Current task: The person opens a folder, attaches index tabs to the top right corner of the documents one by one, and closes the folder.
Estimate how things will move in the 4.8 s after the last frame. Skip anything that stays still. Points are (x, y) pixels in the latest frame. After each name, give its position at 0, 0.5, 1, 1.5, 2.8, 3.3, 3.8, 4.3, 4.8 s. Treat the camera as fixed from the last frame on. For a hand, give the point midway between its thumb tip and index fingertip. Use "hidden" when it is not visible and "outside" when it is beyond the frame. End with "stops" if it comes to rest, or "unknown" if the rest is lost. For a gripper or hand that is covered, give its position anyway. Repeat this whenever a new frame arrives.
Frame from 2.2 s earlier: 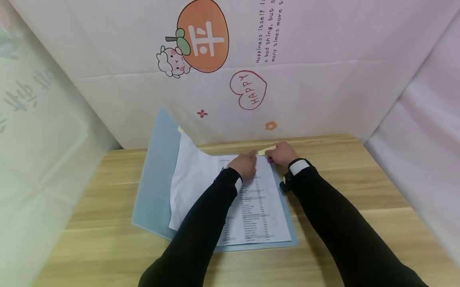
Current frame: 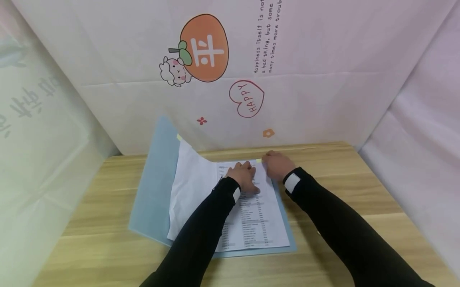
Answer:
left hand: (262, 180) (262, 180) (262, 179) (263, 189) (270, 211) (263, 212) (265, 215) (270, 215) (274, 208)
right hand: (271, 166) (274, 172) (269, 191) (269, 193) (284, 196) (277, 200) (271, 206) (275, 207) (277, 209)

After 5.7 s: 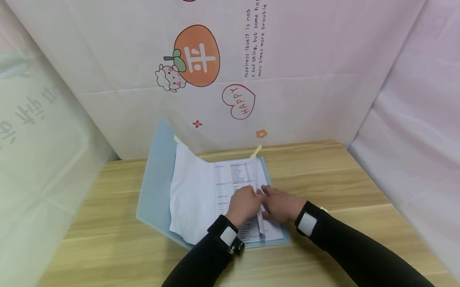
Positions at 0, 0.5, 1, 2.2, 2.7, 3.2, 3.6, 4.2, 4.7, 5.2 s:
yellow index tab: (256, 152) (243, 152) (213, 143) (173, 139) stops
printed document page: (239, 200) (235, 198) (227, 192) (193, 196) stops
left hand: (262, 198) (249, 197) (231, 198) (226, 226) (234, 254) (234, 256) (233, 253) (230, 251) (237, 264) (235, 262)
right hand: (265, 203) (263, 204) (262, 203) (262, 203) (262, 203) (233, 216) (217, 203) (218, 174) (216, 177) (210, 218)

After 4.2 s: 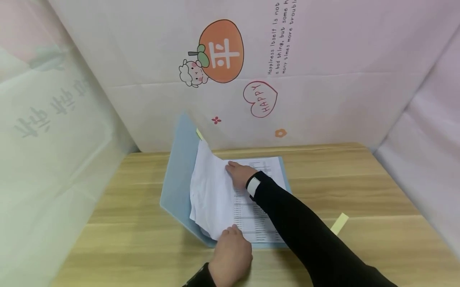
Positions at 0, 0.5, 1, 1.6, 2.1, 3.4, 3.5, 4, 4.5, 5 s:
left hand: (247, 251) (254, 264) (252, 261) (251, 266) (250, 267) (249, 273) (249, 268) (250, 261) (249, 254) (249, 254)
right hand: (234, 172) (233, 175) (228, 215) (229, 216) (231, 178) (235, 243) (240, 239) (293, 221) (344, 223) (348, 231)

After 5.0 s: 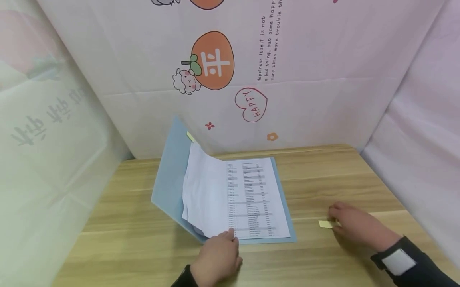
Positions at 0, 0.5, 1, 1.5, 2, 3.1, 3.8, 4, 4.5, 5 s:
yellow index tab pad: (328, 224) (322, 221) (292, 215) (259, 212) (255, 216) (257, 223) (248, 224) (263, 223) (288, 251) (290, 266)
yellow index tab: hidden hidden hidden hidden hidden hidden (266, 210) (272, 208) (286, 205) (291, 207)
left hand: (244, 251) (243, 252) (245, 249) (260, 217) (259, 216) (258, 218) (247, 209) (257, 220) (286, 255) outside
right hand: (335, 225) (330, 224) (299, 218) (266, 216) (260, 221) (265, 222) (278, 215) (283, 212) (298, 210) (304, 212)

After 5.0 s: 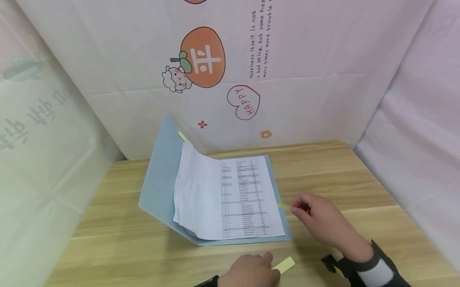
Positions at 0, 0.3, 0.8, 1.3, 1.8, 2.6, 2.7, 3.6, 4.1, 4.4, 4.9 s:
yellow index tab pad: (284, 266) (289, 265) (319, 244) hidden hidden (327, 222) (327, 222) hidden hidden hidden hidden
yellow index tab: (285, 206) (288, 206) (291, 205) (295, 200) (296, 201) (300, 186) (293, 185) (266, 182) (268, 183) (268, 184) (267, 165)
left hand: outside outside (309, 271) (329, 248) (331, 249) (288, 204) (280, 192) (263, 182) (257, 201) (257, 205) (255, 183)
right hand: (297, 211) (301, 210) (304, 209) (306, 204) (307, 204) (309, 189) (305, 188) (274, 184) (277, 184) (279, 183) (275, 165)

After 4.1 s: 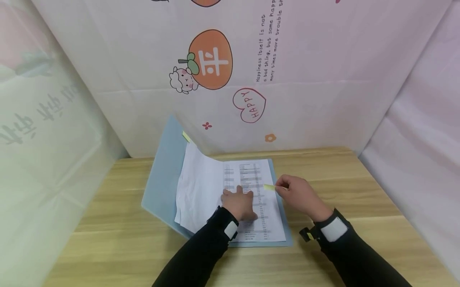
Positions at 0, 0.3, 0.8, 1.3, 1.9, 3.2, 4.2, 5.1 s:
yellow index tab: (271, 187) (271, 188) (271, 169) (263, 159) (263, 161) (265, 163) (262, 164) (269, 163)
left hand: (259, 204) (259, 208) (258, 186) (259, 167) (258, 174) (262, 176) (266, 179) (261, 183)
right hand: (280, 189) (282, 188) (279, 169) (272, 161) (271, 162) (274, 153) (273, 170) (266, 179)

